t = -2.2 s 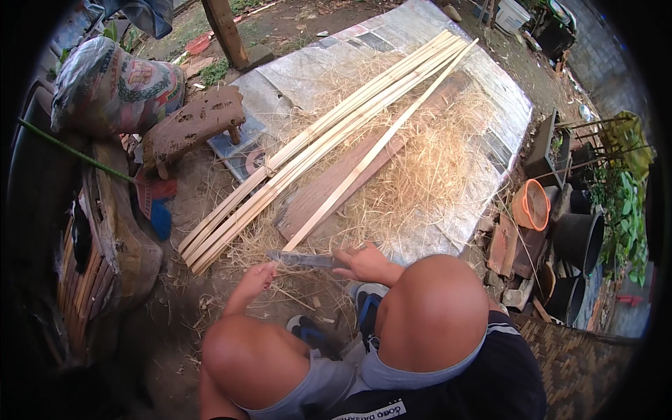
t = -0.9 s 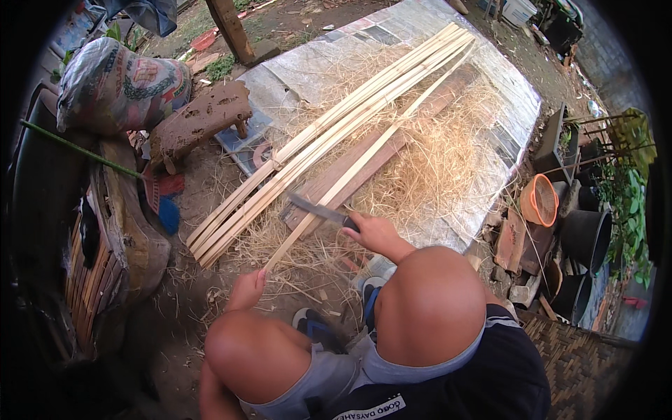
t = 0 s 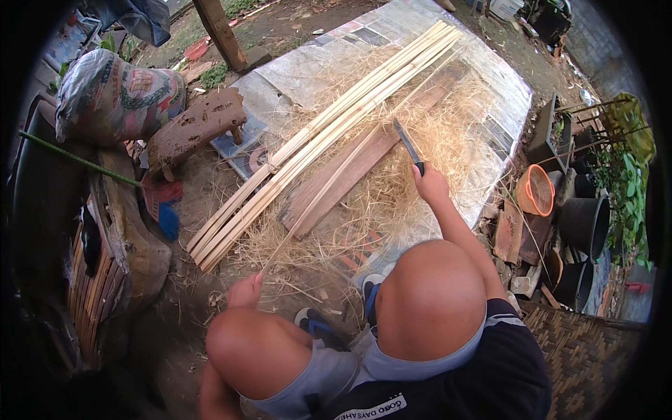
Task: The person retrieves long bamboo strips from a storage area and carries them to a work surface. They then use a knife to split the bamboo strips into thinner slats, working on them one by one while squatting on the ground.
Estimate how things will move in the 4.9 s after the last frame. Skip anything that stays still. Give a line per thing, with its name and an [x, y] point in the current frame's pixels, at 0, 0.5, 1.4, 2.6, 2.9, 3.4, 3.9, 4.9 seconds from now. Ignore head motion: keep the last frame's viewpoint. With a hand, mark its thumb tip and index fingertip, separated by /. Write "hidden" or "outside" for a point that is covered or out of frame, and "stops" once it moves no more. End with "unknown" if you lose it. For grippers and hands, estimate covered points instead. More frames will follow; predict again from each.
knife with black handle: [410, 148] [314, 233] [348, 190] [322, 234] [356, 182] [319, 219] [317, 250] [335, 204]
long pale bamboo strip: [336, 174] [339, 175] [332, 182] [329, 200] [323, 202] [326, 194] [333, 194] [308, 223]
left hand: [260, 274]/[256, 282] [264, 277]/[261, 282] [264, 277]/[261, 279] [270, 274]/[268, 274] [263, 273]/[260, 273] [262, 274]/[262, 284] [266, 272]/[267, 286] [277, 267]/[269, 268]
right hand: [407, 171]/[418, 175] [345, 231]/[354, 220] [354, 220]/[364, 212] [353, 225]/[360, 213] [370, 206]/[379, 198] [346, 227]/[353, 219] [350, 238]/[353, 225] [358, 220]/[363, 210]

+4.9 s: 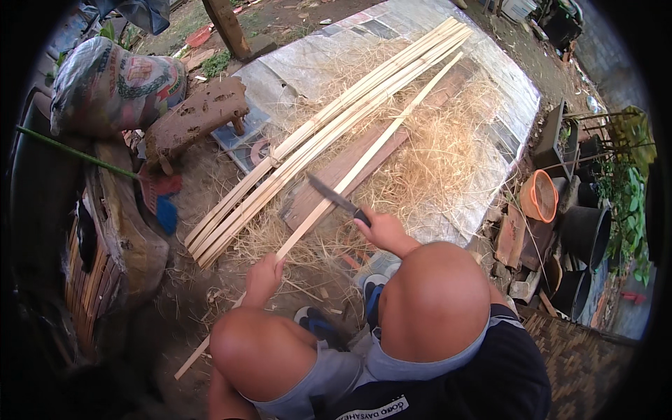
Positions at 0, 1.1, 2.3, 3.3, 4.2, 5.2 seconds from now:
knife with black handle: [340, 201] [317, 227] [310, 241] [366, 178] [316, 231] [381, 162]
long pale bamboo strip: [312, 218] [304, 216] [306, 221] [295, 232] [287, 237] [281, 243]
left hand: [278, 263]/[270, 264] [266, 265]/[264, 273] [272, 260]/[272, 270] [251, 278]/[254, 287] [267, 255]/[265, 267] [264, 265]/[260, 271]
right hand: [363, 219]/[369, 207] [348, 229]/[355, 216] [343, 239]/[348, 226] [370, 209]/[375, 198] [345, 240]/[348, 223] [387, 191]/[396, 186]

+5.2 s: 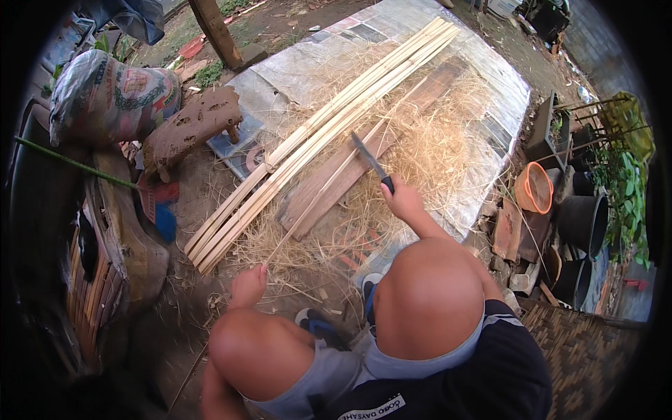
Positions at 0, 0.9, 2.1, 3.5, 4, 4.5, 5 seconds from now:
knife with black handle: [374, 164] [307, 250] [320, 213] [348, 183] [355, 187] [389, 165] [371, 175]
long pale bamboo strip: [279, 247] [280, 250] [271, 258] [268, 264] [245, 283] [240, 282] [237, 297]
left hand: [264, 268]/[260, 275] [258, 272]/[258, 288] [257, 278]/[254, 284] [256, 279]/[253, 286] [229, 298]/[230, 314] [212, 308]/[211, 323] [221, 286]/[227, 293]
right hand: [380, 191]/[390, 186] [342, 240]/[346, 226] [351, 222]/[354, 208] [367, 202]/[372, 189] [360, 219]/[363, 206] [398, 185]/[406, 179] [383, 197]/[390, 187]

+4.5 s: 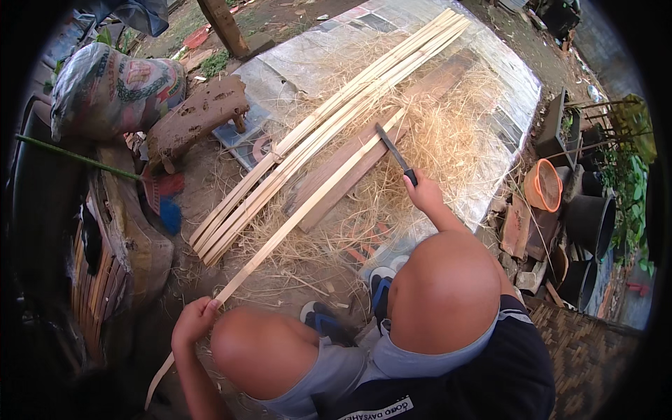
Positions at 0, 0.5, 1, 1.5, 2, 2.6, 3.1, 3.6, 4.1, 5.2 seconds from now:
knife with black handle: [398, 156] [379, 167] [381, 169] [383, 170] [385, 155] [322, 241] [373, 171] [387, 149] [327, 211] [366, 183]
long pale bamboo strip: [244, 275] [240, 290] [245, 287] [247, 288] [257, 267] [263, 270] [249, 274] [251, 284] [253, 287] [233, 298]
left hand: [215, 301]/[214, 316] [224, 278]/[230, 285] [240, 282]/[244, 283] [206, 268]/[213, 272] [277, 251]/[271, 255] [277, 250]/[277, 269] [280, 251]/[272, 252] [277, 252]/[272, 260] [274, 260]/[273, 269] [254, 271]/[254, 289]
right hand: [407, 177]/[415, 172] [391, 189]/[398, 179] [393, 193]/[399, 182] [394, 193]/[400, 183] [387, 185]/[396, 178] [371, 200]/[380, 191] [377, 201]/[385, 190] [383, 180]/[393, 178] [358, 215]/[364, 203] [384, 197]/[392, 192]

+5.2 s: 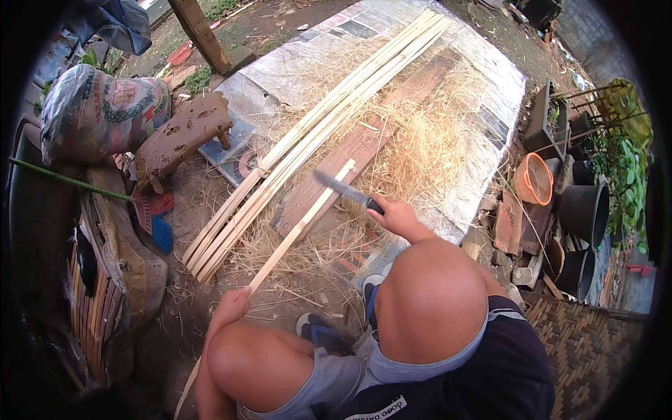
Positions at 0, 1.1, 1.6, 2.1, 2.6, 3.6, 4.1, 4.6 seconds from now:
knife with black handle: [352, 193] [376, 159] [312, 244] [372, 173] [385, 170] [390, 174] [390, 175] [386, 179]
long pale bamboo strip: [228, 315] [233, 314] [238, 314] [224, 326] [206, 309] [179, 329] stops
long pale bamboo strip: hidden hidden hidden hidden hidden hidden [297, 134] [263, 91]
left hand: [247, 287]/[249, 305] [263, 270]/[262, 282] [272, 261]/[273, 280] [256, 276]/[259, 295] [236, 275]/[231, 292] [194, 282]/[191, 282] [216, 254]/[210, 251] [167, 227]/[169, 240]
right hand: [370, 206]/[379, 200] [378, 189]/[387, 184] [344, 240]/[347, 226] [374, 202]/[380, 196] [394, 193]/[402, 188] [400, 199]/[407, 190] [400, 202]/[408, 193] [392, 207]/[399, 198]

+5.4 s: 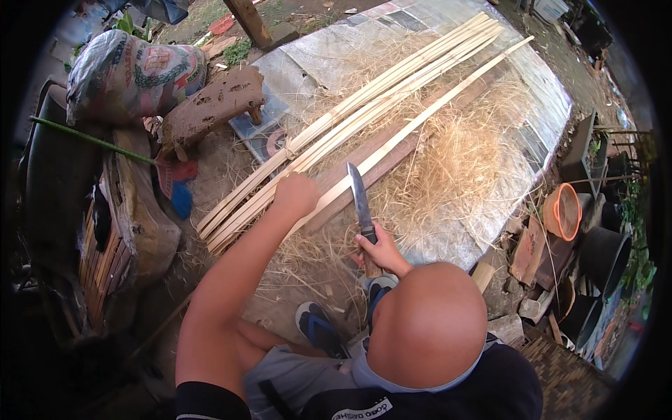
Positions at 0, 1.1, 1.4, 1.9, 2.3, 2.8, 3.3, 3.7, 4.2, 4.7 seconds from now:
knife with black handle: [362, 206] [323, 213] [325, 214] [303, 271] [331, 203] [347, 192] [317, 233] [344, 202] [352, 185] [340, 178]
long pale bamboo strip: [397, 139] [400, 136] [393, 137] [391, 138] [405, 128] [401, 142] [399, 141] [401, 141] [399, 137] [397, 132]
left hand: [318, 195]/[305, 190] [384, 147]/[375, 152] [385, 145]/[376, 150] [386, 148]/[375, 151] [395, 148]/[382, 139] [395, 156]/[380, 158] [392, 156]/[378, 157] [392, 157]/[378, 154] [391, 149]/[381, 155] [387, 144]/[381, 149]
right hand: [357, 237]/[361, 224] [337, 271]/[335, 255] [334, 253]/[338, 233] [336, 279]/[332, 263] [346, 249]/[346, 230] [340, 248]/[346, 228] [335, 269]/[333, 253] [332, 277]/[329, 260] [345, 247]/[349, 229] [339, 244]/[346, 226]

